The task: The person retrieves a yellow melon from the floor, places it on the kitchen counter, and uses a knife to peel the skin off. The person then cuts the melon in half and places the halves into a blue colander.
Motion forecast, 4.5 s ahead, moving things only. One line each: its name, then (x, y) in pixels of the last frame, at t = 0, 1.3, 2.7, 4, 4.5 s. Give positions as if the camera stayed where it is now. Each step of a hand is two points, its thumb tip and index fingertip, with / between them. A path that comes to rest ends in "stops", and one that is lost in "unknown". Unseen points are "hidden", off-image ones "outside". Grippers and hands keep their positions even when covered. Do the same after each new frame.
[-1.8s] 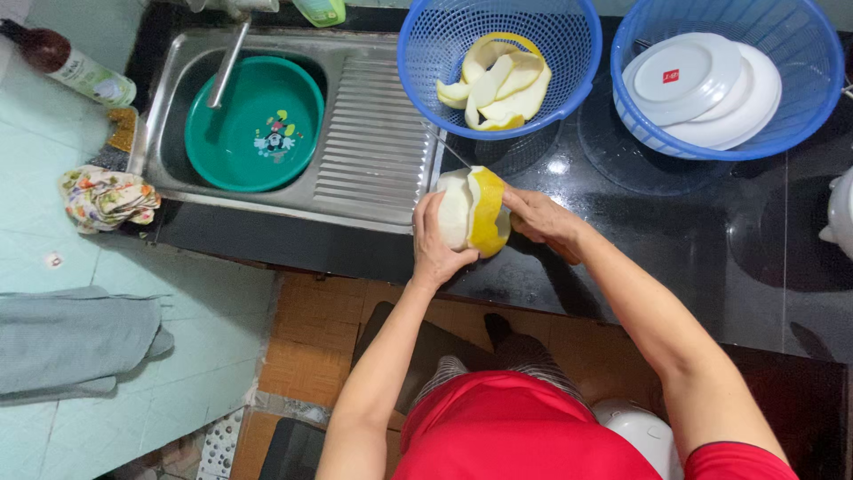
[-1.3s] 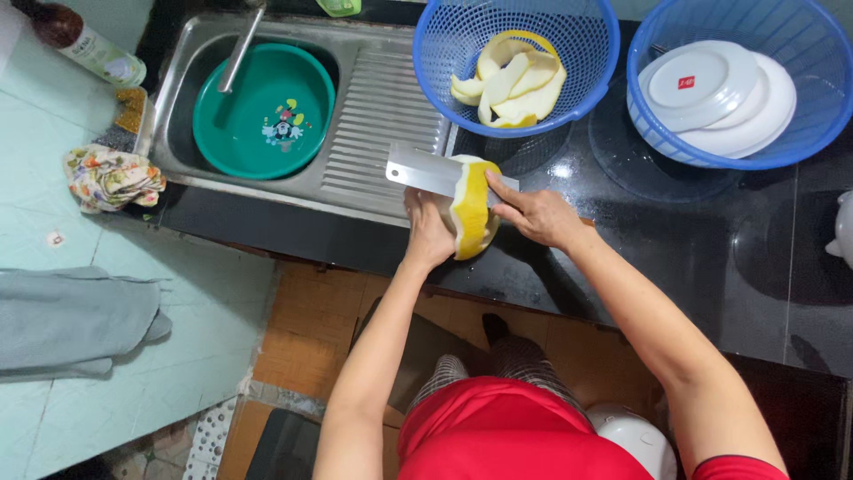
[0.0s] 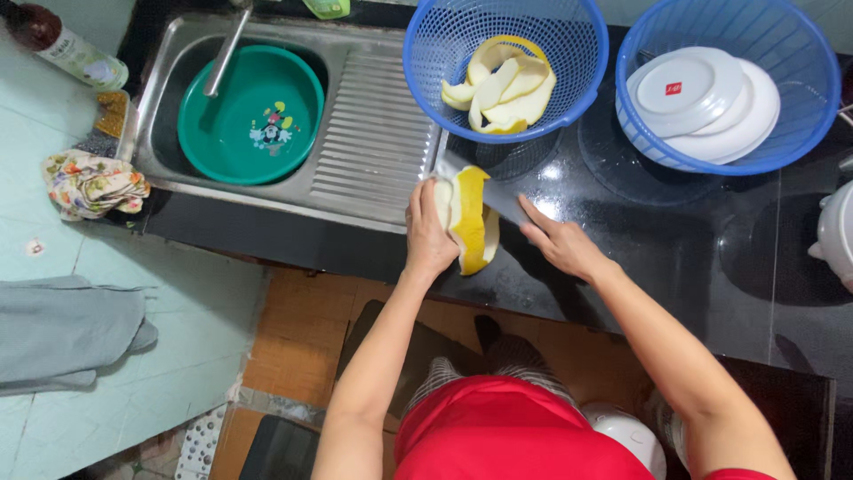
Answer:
partly peeled yellow melon: (456, 213) (467, 198) (465, 190) (458, 184) (453, 175)
cleaver knife with wooden handle: (501, 199) (569, 201) (569, 196) (507, 243) (433, 163)
long curved strip of yellow peel: (469, 221) (520, 275) (499, 78) stops
left hand: (473, 232)/(433, 179) (490, 246)/(476, 170) (469, 243)/(469, 159) (469, 227)/(425, 153) (477, 208)/(438, 157)
right hand: (528, 231)/(524, 199) (527, 295)/(495, 278) (603, 223)/(605, 205) (552, 289)/(546, 259) (479, 208)/(476, 182)

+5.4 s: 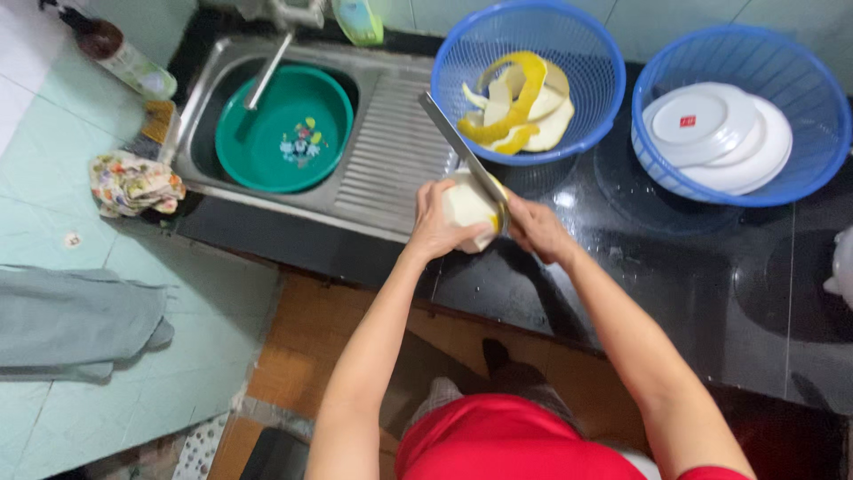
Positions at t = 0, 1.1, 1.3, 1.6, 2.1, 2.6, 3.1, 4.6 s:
cleaver knife with wooden handle: (472, 163) (506, 234) (481, 195) (512, 228) (499, 192) (473, 178) (521, 248) (525, 191)
shorter piece of yellow peel: (497, 191) (491, 195) (497, 199) (496, 197) (508, 181) (505, 196) (500, 213) hidden
left hand: (483, 232)/(445, 178) (480, 230)/(450, 171) (488, 232)/(460, 180) (478, 226)/(452, 175) (480, 232)/(454, 183) (486, 233)/(448, 174) (496, 241)/(467, 175) (470, 241)/(436, 191)
right hand: (511, 200)/(496, 203) (534, 285)/(542, 251) (509, 248)/(517, 216) (536, 273)/(543, 238) (505, 203)/(506, 204) (505, 218)/(511, 225) (552, 293)/(555, 257) (558, 229)/(561, 196)

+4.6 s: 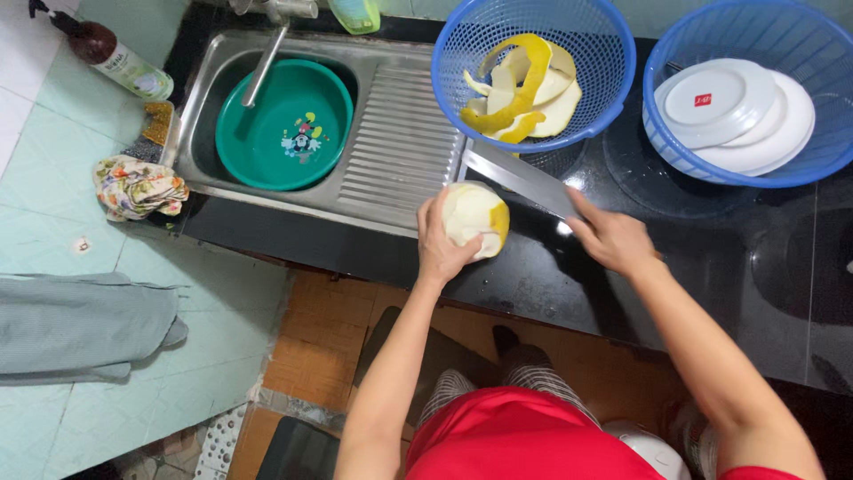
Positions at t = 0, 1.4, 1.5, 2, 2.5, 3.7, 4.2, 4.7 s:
cleaver knife with wooden handle: (536, 188) (589, 237) (589, 237) (589, 237) (583, 233) (514, 251) (487, 207) (482, 178)
shorter piece of yellow peel: hidden (512, 172) (525, 185) (538, 110) stops
left hand: (479, 239)/(444, 188) (496, 236)/(486, 180) (496, 237)/(484, 179) (492, 246)/(481, 180) (489, 233)/(472, 180) (496, 234)/(454, 176) (493, 231)/(456, 185) (489, 233)/(460, 186)
right hand: (570, 224)/(573, 190) (513, 195)/(501, 175) (531, 200)/(515, 178) (556, 152)/(552, 111) (628, 268)/(599, 233) (546, 290)/(547, 260) (523, 248)/(522, 229) (499, 202)/(502, 186)

